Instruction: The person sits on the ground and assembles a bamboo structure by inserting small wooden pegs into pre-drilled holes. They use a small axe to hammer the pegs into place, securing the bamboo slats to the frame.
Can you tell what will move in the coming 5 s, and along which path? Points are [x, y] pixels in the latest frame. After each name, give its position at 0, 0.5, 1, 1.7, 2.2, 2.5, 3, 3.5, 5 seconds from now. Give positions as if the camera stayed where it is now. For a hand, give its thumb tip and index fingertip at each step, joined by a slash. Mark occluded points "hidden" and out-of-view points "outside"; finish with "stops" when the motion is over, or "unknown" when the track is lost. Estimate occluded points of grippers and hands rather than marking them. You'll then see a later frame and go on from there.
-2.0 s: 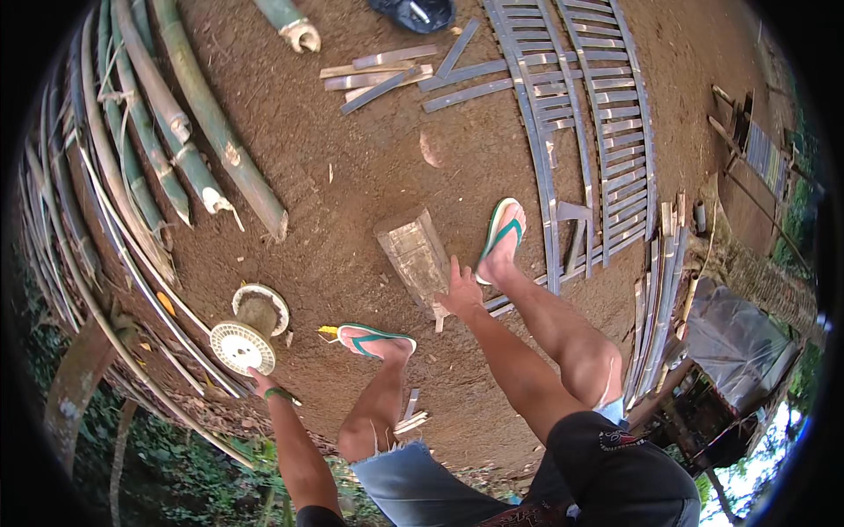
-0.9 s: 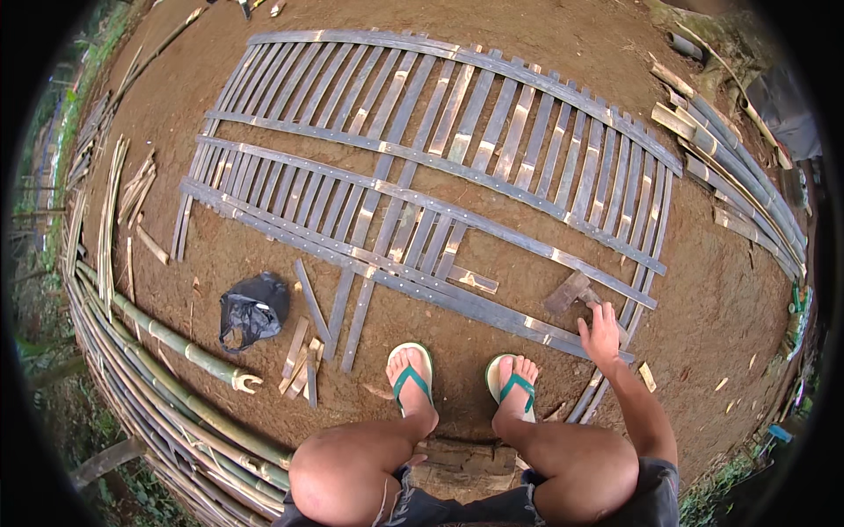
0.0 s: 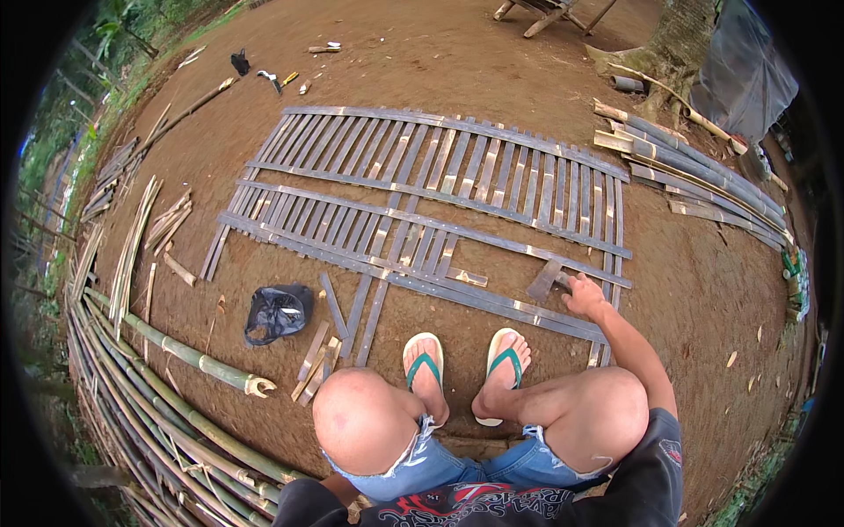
left hand: [392, 436]/[388, 435] [383, 265]/[376, 257] [415, 247]/[388, 235] [416, 244]/[394, 228] [417, 243]/[397, 225] [413, 247]/[393, 227] [432, 266]/[421, 239] [436, 306]/[441, 280] [436, 306]/[440, 279]
right hand: [566, 299]/[571, 284] [525, 265]/[529, 247] [491, 251]/[493, 239] [490, 249]/[491, 237] [478, 251]/[481, 241] [495, 254]/[497, 245] [484, 275]/[485, 262] [481, 294]/[483, 285] [490, 254]/[492, 239]

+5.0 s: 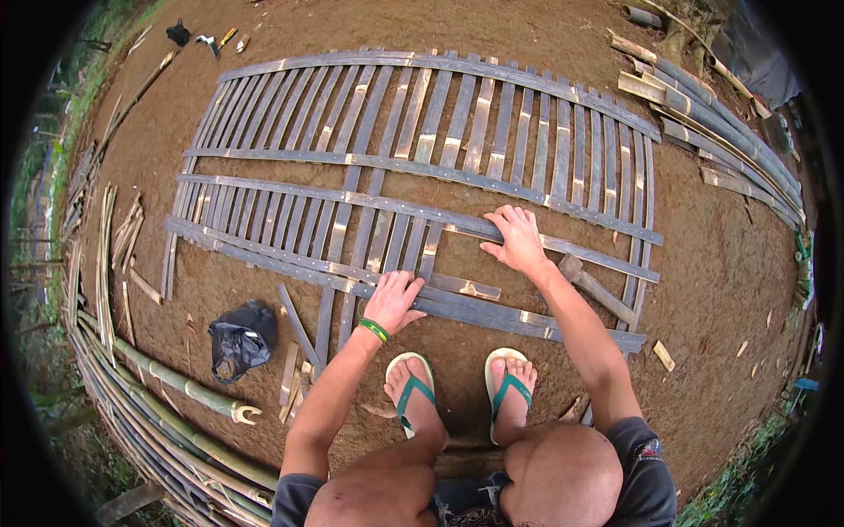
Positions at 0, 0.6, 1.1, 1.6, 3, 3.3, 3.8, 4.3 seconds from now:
short dark bamboo slat: [298, 324] [298, 324] [298, 324] [298, 324] [466, 282] [466, 275] [461, 253] [450, 256]
left hand: [420, 315]/[422, 281] [421, 315]/[423, 282] [426, 317]/[423, 282] [303, 363]/[298, 366] [429, 314]/[437, 284] stops
right hand: [487, 242]/[489, 221] [480, 298]/[475, 278] [483, 294]/[480, 277] [525, 319]/[525, 309] [469, 284]/[466, 280] [467, 271]/[469, 265] [463, 249]/[463, 244] [450, 259]/[453, 258]

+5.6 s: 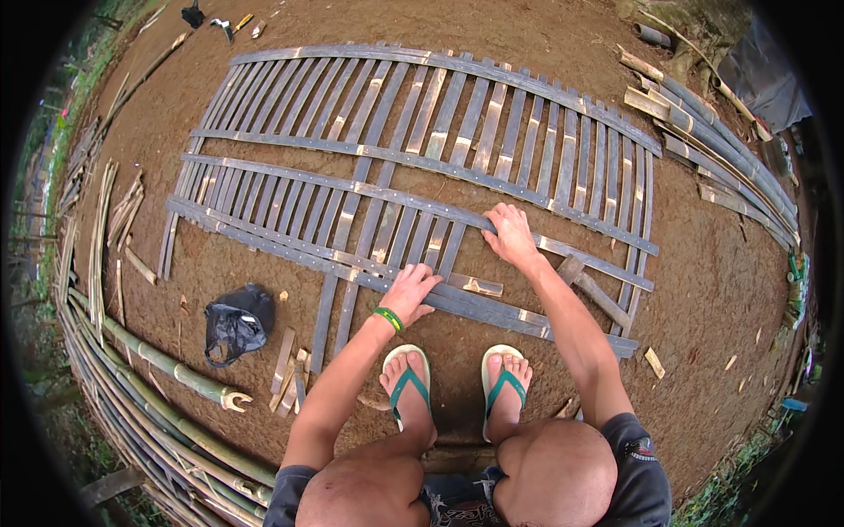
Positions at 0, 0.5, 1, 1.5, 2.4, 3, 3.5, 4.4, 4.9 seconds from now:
left hand: [429, 309]/[441, 279] [428, 309]/[442, 281] [426, 309]/[441, 281] [427, 309]/[438, 278] [443, 306]/[438, 280] [285, 367]/[279, 366] [268, 318]/[262, 317] [237, 324]/[232, 327] [479, 305]/[472, 296]
right hand: [486, 235]/[485, 217] [485, 239]/[484, 218] [470, 230]/[468, 212] [468, 229]/[467, 212] [509, 318]/[510, 304] [536, 297]/[536, 288] [568, 308]/[567, 302] [568, 310]/[567, 304] [504, 314]/[495, 282]

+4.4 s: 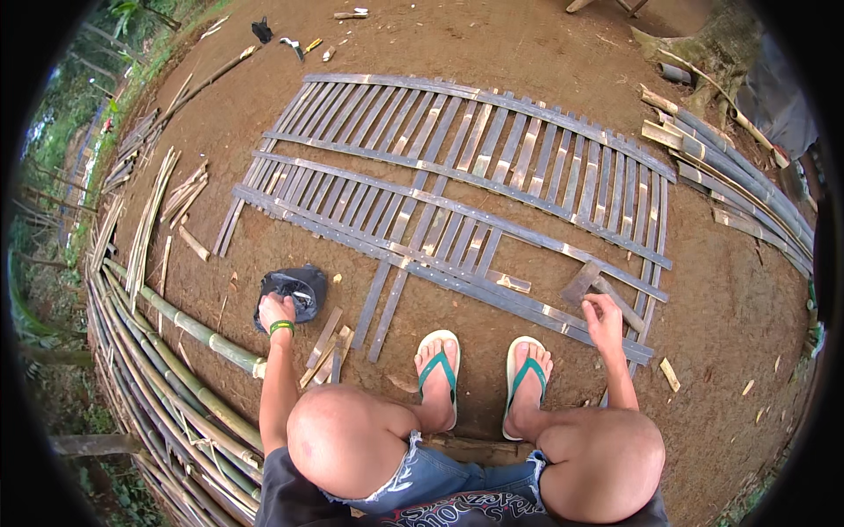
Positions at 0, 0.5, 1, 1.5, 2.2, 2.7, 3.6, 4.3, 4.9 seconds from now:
small axe with wooden handle: [600, 283] [600, 283] [600, 283] [600, 283] [598, 291] [576, 269] [524, 232] [521, 228] [530, 235]
small nail-like peg: hidden [516, 243] [519, 264] [491, 223] [495, 222] stops
left hand: [287, 299]/[282, 302] [508, 251]/[504, 247] [518, 267]/[515, 262] [492, 226]/[490, 222] [494, 225]/[492, 222] [494, 228]/[493, 222] [498, 232]/[497, 224] [496, 234]/[496, 224] [488, 234]/[478, 208]
right hand: [586, 305]/[586, 300] [526, 259]/[520, 234] [541, 273]/[544, 268] [533, 263]/[534, 257] [600, 304]/[611, 284] [576, 277]/[574, 266] [520, 240]/[528, 229] [513, 237]/[521, 229] [524, 246]/[532, 237]

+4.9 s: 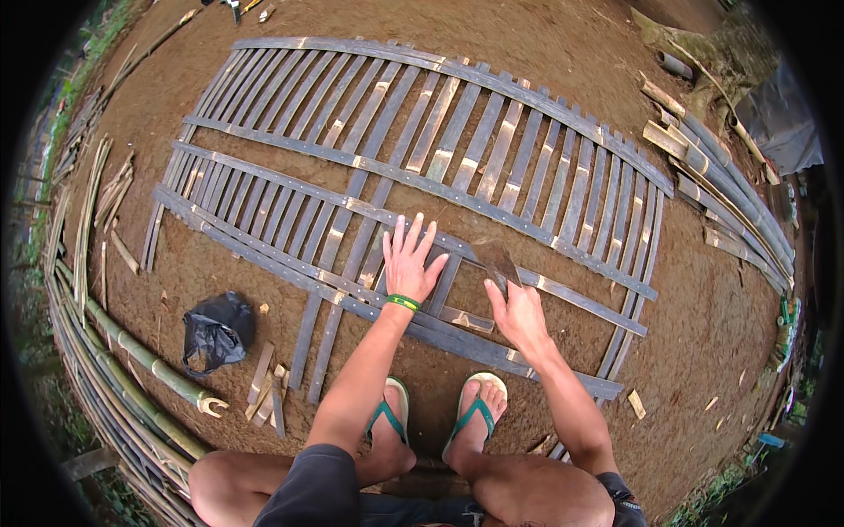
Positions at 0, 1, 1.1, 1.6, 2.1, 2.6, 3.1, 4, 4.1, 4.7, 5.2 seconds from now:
small axe with wooden handle: [500, 267] [503, 272] [498, 269] [493, 253] [495, 258] [494, 270] [495, 247] [554, 325] [553, 323] [549, 326] [537, 325]
left hand: [445, 256]/[434, 224] [454, 297]/[447, 233] [455, 298]/[446, 232] unknown
right hand: [490, 285]/[501, 270] [491, 289]/[499, 279] [488, 286]/[498, 270] [485, 269]/[496, 256] [474, 272]/[490, 256] [485, 276]/[497, 265] [483, 264]/[498, 254] [553, 336]/[565, 323] [554, 335]/[565, 323] [548, 336]/[562, 328] [533, 336]/[554, 325]

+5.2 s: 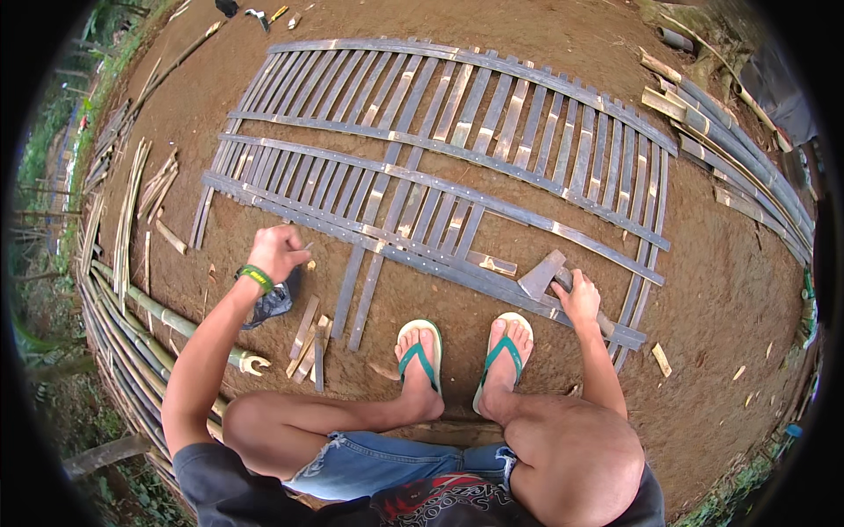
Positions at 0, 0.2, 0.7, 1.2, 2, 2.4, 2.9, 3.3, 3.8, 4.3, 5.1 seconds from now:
small axe with wooden handle: [558, 275] [555, 275] [558, 277] [554, 273] [498, 275] [475, 268] [478, 269] [493, 269] [484, 264] [496, 260] [475, 263]
small nail-like peg: [307, 246] [395, 234] [449, 252] [451, 261] [455, 262] [457, 266] [459, 261] [457, 264] [457, 264] [457, 264] hidden
left hand: [304, 255]/[291, 253] [390, 235]/[377, 224] [449, 254]/[446, 246] [451, 263]/[449, 258] [455, 266]/[454, 260] [456, 269]/[455, 262] [459, 269]/[457, 262] [452, 278]/[438, 247] [455, 276]/[439, 241] [456, 287]/[434, 247] [457, 299]/[427, 242]
right hand: [555, 285]/[574, 275] [552, 285]/[571, 275] [554, 286]/[573, 276] [551, 285]/[567, 274] [493, 290]/[503, 277] [472, 282]/[485, 266] [476, 283]/[488, 269] [487, 283]/[498, 268] [477, 280]/[486, 261] [476, 270]/[484, 253] [474, 268]/[484, 254]

